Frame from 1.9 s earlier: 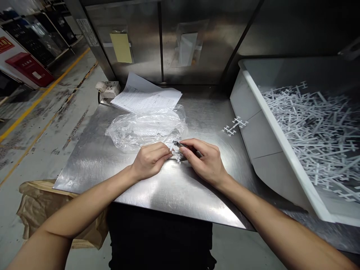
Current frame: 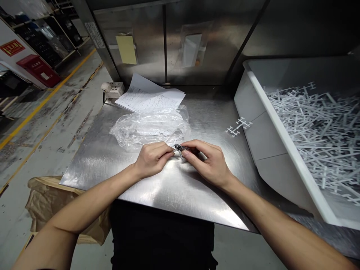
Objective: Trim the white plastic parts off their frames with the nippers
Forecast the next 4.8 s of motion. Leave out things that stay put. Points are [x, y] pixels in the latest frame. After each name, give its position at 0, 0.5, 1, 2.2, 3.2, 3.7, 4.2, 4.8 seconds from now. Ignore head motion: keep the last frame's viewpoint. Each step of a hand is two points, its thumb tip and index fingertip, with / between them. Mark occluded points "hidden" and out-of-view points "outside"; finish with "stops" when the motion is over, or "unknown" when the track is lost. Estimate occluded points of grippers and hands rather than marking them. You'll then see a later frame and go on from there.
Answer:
white plastic frame with parts: [177, 152] [176, 153] [176, 153] [176, 147] [173, 144] stops
left hand: [173, 152]/[174, 154] [173, 152]/[174, 155] [173, 152]/[174, 155] [172, 150]/[171, 153] [167, 145]/[166, 152] [166, 145]/[167, 149] [166, 145]/[167, 148] [165, 146]/[164, 153]
right hand: [183, 151]/[179, 148] [183, 152]/[180, 149] [182, 153]/[179, 150] [184, 143]/[183, 147] [182, 148]/[180, 147] [183, 146]/[182, 149] [181, 151]/[180, 149] [182, 153]/[179, 150]

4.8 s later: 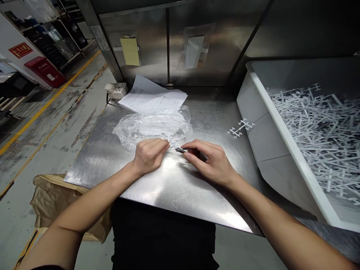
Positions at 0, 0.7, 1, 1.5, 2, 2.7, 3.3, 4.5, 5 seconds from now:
small metal nippers: [181, 150] [181, 150] [187, 141] [184, 144] stops
white plastic frame with parts: [172, 146] [174, 147] [176, 149] [179, 153] [180, 153] [180, 154] [180, 154] [180, 151] [172, 144]
left hand: [167, 145]/[165, 152] [168, 147]/[168, 150] [170, 149]/[173, 149] [174, 155]/[173, 158] [174, 155]/[173, 159] [176, 156]/[176, 159] [176, 155]/[174, 158] [176, 154]/[175, 157] [167, 143]/[171, 147]
right hand: [184, 153]/[181, 149] [181, 149]/[182, 154] [189, 142]/[187, 144] [185, 146]/[184, 146] [185, 147]/[184, 147] [184, 148]/[183, 150] [184, 148]/[183, 149] [185, 145]/[186, 151] [184, 149]/[183, 148]

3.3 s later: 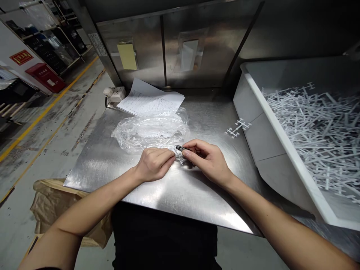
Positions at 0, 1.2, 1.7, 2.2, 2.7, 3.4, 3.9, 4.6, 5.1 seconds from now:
white plastic frame with parts: [178, 155] [178, 153] [170, 146] stops
left hand: [174, 157]/[173, 160] [174, 156]/[173, 159] [165, 145]/[169, 149] [166, 147]/[169, 151] [167, 148]/[168, 152] [166, 148]/[168, 151] [166, 148]/[165, 154] [166, 148]/[165, 154] [166, 148]/[167, 152]

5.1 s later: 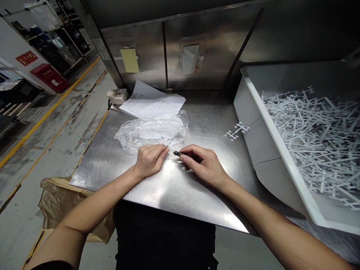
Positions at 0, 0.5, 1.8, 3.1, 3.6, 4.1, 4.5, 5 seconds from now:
small metal nippers: [178, 154] [178, 153] [179, 151] [186, 148] [184, 147] [186, 142] [182, 142] [187, 145]
white plastic frame with parts: [171, 149] [171, 150] [170, 148] [105, 166] hidden hidden hidden hidden
left hand: [167, 150]/[168, 153] [167, 150]/[169, 152] [167, 145]/[166, 150] [100, 175]/[103, 172] [77, 206]/[77, 210] unknown
right hand: [180, 155]/[179, 154] [180, 155]/[179, 157] [182, 151]/[182, 155] [184, 150]/[188, 151] [182, 148]/[186, 149] [183, 143]/[183, 145] [181, 144]/[182, 145] [183, 147]/[182, 148]

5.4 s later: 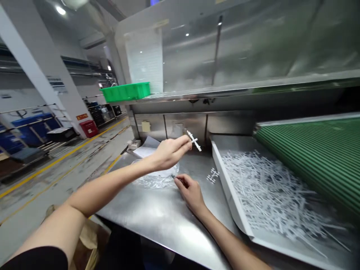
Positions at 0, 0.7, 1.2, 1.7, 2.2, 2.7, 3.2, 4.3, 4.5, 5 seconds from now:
small metal nippers: [174, 177] [177, 173] [176, 178] [174, 180] [173, 181] [172, 182] stops
white plastic frame with parts: [193, 140] [164, 178] [168, 179] [169, 181] [169, 182] [170, 184] stops
left hand: [192, 145]/[189, 151] [164, 182]/[167, 184] [166, 183]/[168, 185] [167, 185]/[167, 188] [167, 186]/[167, 189] [168, 188]/[169, 191] [169, 188]/[168, 192] [168, 187]/[167, 192] stops
right hand: [174, 178]/[175, 181] [176, 174]/[178, 174] [176, 179]/[176, 180] [175, 181]/[174, 182] [174, 182]/[173, 182] [173, 183]/[172, 183] [173, 183]/[172, 187] [171, 184]/[170, 185] stops

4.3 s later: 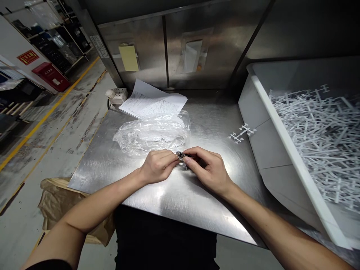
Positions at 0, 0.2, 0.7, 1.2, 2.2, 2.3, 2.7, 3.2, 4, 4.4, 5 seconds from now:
small metal nippers: [181, 154] [181, 155] [181, 155] [182, 157] [183, 152] [184, 150] [187, 147] [183, 152] [182, 153] [183, 152] [180, 155]
white plastic frame with parts: [182, 160] [182, 162] [182, 161] [179, 160] [182, 160] [181, 157] [176, 150] stops
left hand: [178, 159]/[177, 164] [177, 161]/[178, 166] [176, 159]/[175, 167] [174, 159]/[174, 165] [178, 161]/[179, 164] [177, 159]/[179, 161] [170, 153]/[172, 158] [169, 150]/[171, 155] stops
right hand: [184, 157]/[182, 157] [183, 157]/[182, 158] [183, 157]/[183, 158] [183, 160]/[182, 158] [183, 153]/[185, 158] [185, 151]/[185, 155] [189, 149]/[188, 150] [185, 156]/[183, 153] [184, 155]/[182, 156] [184, 154]/[183, 155] [182, 158]/[181, 158]

